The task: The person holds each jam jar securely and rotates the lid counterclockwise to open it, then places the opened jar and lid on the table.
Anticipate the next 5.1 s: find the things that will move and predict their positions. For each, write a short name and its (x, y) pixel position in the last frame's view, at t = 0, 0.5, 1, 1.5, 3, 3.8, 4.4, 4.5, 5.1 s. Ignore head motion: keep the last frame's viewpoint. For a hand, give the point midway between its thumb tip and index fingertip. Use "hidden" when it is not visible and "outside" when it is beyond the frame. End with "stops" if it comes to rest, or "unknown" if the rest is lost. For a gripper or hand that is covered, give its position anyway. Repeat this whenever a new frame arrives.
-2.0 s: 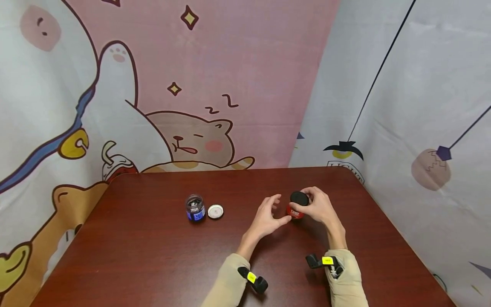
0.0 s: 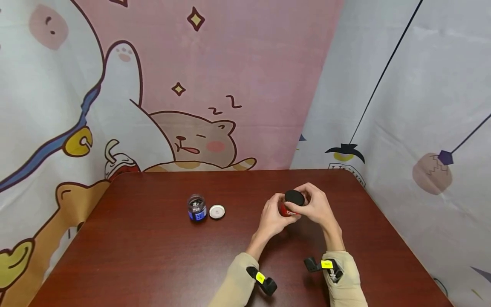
glass jam jar with red label: (291, 207) (287, 206) (280, 205) (270, 204) (244, 212) (242, 218) (243, 220) (242, 218) (241, 215)
black jar lid with white inside: (295, 198) (291, 197) (285, 195) (275, 194) (252, 204) stops
left hand: (299, 207) (297, 208) (292, 205) (282, 204) (255, 213) (256, 221) (256, 227) (256, 223) (256, 220)
right hand: (297, 200) (293, 198) (287, 196) (277, 196) (254, 207) (250, 212) (250, 211) stops

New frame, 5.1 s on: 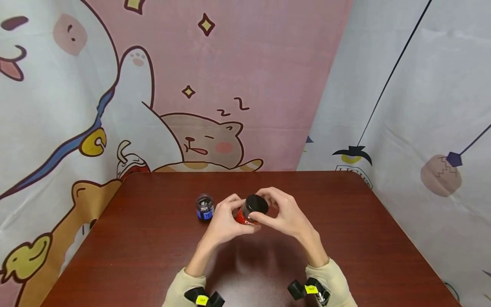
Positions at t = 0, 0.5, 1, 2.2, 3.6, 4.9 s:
glass jam jar with red label: (249, 214) (250, 219) (249, 216) (247, 222) (241, 217) (225, 218)
left hand: (263, 219) (264, 224) (262, 220) (261, 227) (255, 223) (237, 221)
right hand: (259, 208) (258, 210) (259, 206) (256, 217) (261, 210) (259, 216)

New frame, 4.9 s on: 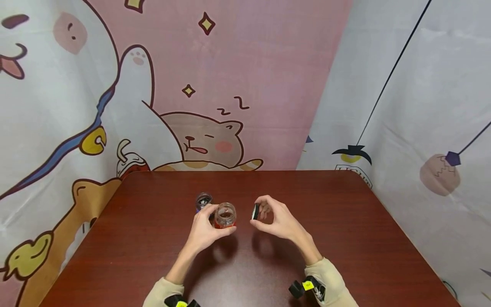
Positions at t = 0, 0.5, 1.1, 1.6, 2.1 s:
black jar lid with white inside: (255, 212) (252, 218) (250, 225) (246, 227) (244, 229)
right hand: (259, 214) (257, 219) (255, 226) (252, 229) (251, 231)

